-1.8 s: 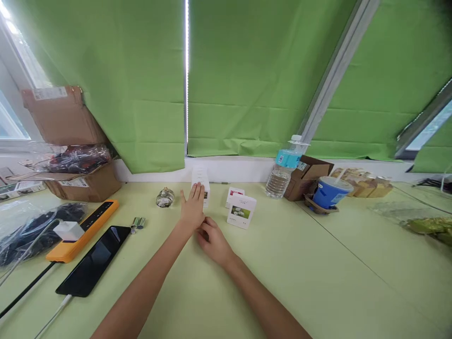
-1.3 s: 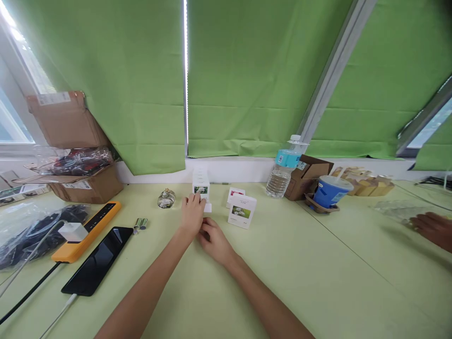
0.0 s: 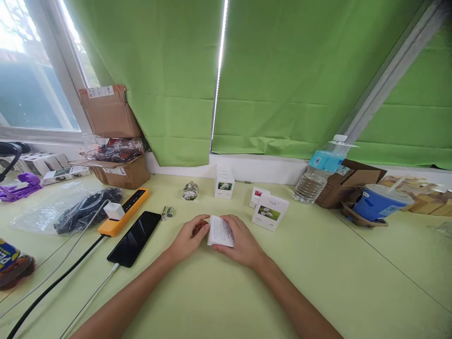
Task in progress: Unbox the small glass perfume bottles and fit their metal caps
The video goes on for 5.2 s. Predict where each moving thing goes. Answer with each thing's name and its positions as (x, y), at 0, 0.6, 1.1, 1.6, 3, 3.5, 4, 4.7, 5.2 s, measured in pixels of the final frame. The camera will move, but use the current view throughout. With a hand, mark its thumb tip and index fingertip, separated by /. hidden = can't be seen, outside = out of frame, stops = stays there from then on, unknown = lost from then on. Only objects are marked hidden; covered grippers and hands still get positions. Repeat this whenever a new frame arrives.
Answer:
white perfume carton: (220, 232) (218, 237) (218, 239) (217, 240) (220, 235) (218, 240) (218, 239) (220, 237) (216, 239)
left hand: (209, 227)/(212, 219) (213, 235)/(214, 221) (215, 239)/(214, 224) (212, 242)/(213, 225) (212, 239)/(219, 234) (209, 245)/(216, 240) (210, 250)/(209, 247) (208, 246)/(214, 239) (209, 248)/(215, 247)
right hand: (215, 249)/(219, 220) (214, 250)/(211, 221) (209, 258)/(210, 225) (208, 257)/(208, 226) (215, 248)/(216, 222) (210, 257)/(211, 228) (213, 257)/(212, 227) (213, 258)/(215, 224) (209, 266)/(210, 227)

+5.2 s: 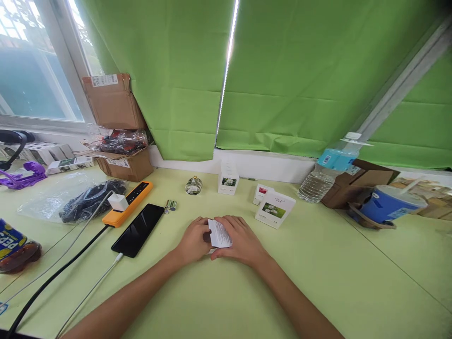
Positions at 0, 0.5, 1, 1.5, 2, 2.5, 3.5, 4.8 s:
left hand: (213, 243)/(218, 242) (213, 241)/(215, 241) (210, 239)/(219, 236) (211, 239)/(221, 235) (214, 240)/(217, 236) (215, 241)/(218, 234) (210, 241)/(219, 233) (214, 238)/(222, 231)
right hand: (212, 260)/(213, 222) (208, 257)/(211, 222) (208, 254)/(211, 222) (211, 252)/(213, 220) (215, 250)/(217, 220) (217, 247)/(218, 220) (211, 248)/(209, 220) (219, 242)/(220, 216)

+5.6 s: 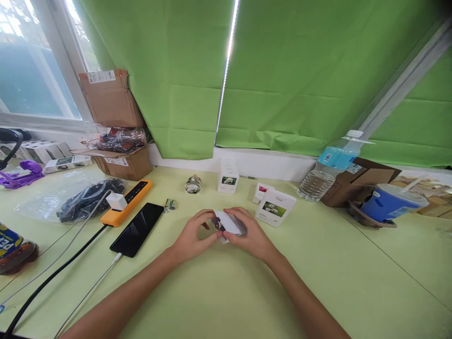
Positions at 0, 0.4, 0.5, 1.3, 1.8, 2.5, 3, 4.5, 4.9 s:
white perfume carton: (229, 224) (226, 226) (225, 226) (221, 237) (223, 232) (222, 229) (223, 235) (227, 244) (225, 245)
shiny metal cap: hidden hidden hidden hidden hidden (232, 215) (229, 214) (175, 208) (175, 208)
left hand: (220, 235)/(223, 219) (237, 256)/(221, 209) (238, 256)/(224, 213) (225, 257)/(227, 220) (229, 253)/(226, 216) (230, 251)/(226, 217) (225, 260)/(227, 221) (226, 275)/(232, 230) (228, 275)/(232, 231)
right hand: (227, 233)/(225, 213) (230, 218)/(221, 212) (230, 219)/(221, 210) (232, 227)/(229, 228) (232, 234)/(228, 235) (232, 221)/(226, 219) (225, 215)/(224, 208) (239, 237)/(239, 240) (232, 241)/(232, 245)

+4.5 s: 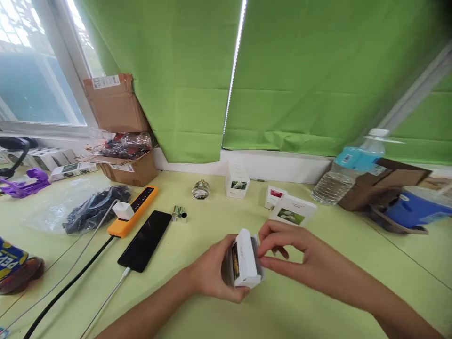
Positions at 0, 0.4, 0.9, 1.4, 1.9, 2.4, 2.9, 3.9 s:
right hand: (262, 255)/(261, 258) (252, 259)/(253, 263) (253, 264)/(254, 262) (247, 260)/(247, 262) (250, 258)/(249, 262) (242, 219)/(241, 225) (199, 223)/(193, 212) (249, 266)/(251, 263)

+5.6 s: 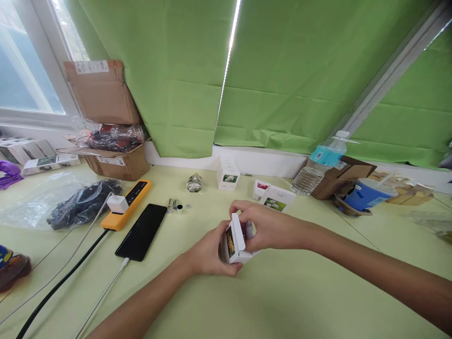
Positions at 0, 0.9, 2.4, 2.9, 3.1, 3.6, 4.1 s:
white perfume carton: (237, 241) (240, 238) (237, 244) (235, 244) (238, 249) (242, 243) (245, 254)
small glass perfume bottle: hidden (247, 227) (251, 225) (278, 212) (277, 228) (252, 222) (214, 203)
left hand: (239, 270)/(239, 229) (246, 270)/(231, 211) (244, 264)/(241, 245) (245, 246)/(238, 244) (254, 250)/(256, 232) (244, 254)/(253, 240) (237, 251)/(243, 229)
right hand: (245, 249)/(244, 246) (256, 232)/(253, 227) (264, 219)/(263, 212) (292, 205)/(293, 198) (291, 224)/(288, 219) (261, 221)/(260, 215) (219, 199)/(221, 196)

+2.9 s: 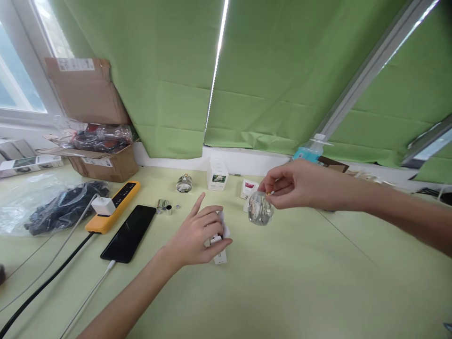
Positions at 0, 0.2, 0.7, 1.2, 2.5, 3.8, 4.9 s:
white perfume carton: (220, 240) (222, 245) (226, 239) (229, 249) (219, 234) (231, 238) (241, 250)
small glass perfume bottle: (259, 209) (259, 223) (237, 219) (203, 202) (185, 188) stops
left hand: (229, 241)/(222, 240) (236, 245)/(238, 228) (228, 249)/(236, 236) (221, 247)/(228, 226) (213, 246)/(220, 236) (220, 241)/(221, 244) (223, 260)/(236, 242)
right hand: (270, 202)/(271, 195) (270, 219)/(268, 215) (245, 218)/(245, 212) (207, 198)/(209, 195) (195, 173)/(198, 177) (248, 244)/(237, 239) (240, 267)/(249, 240)

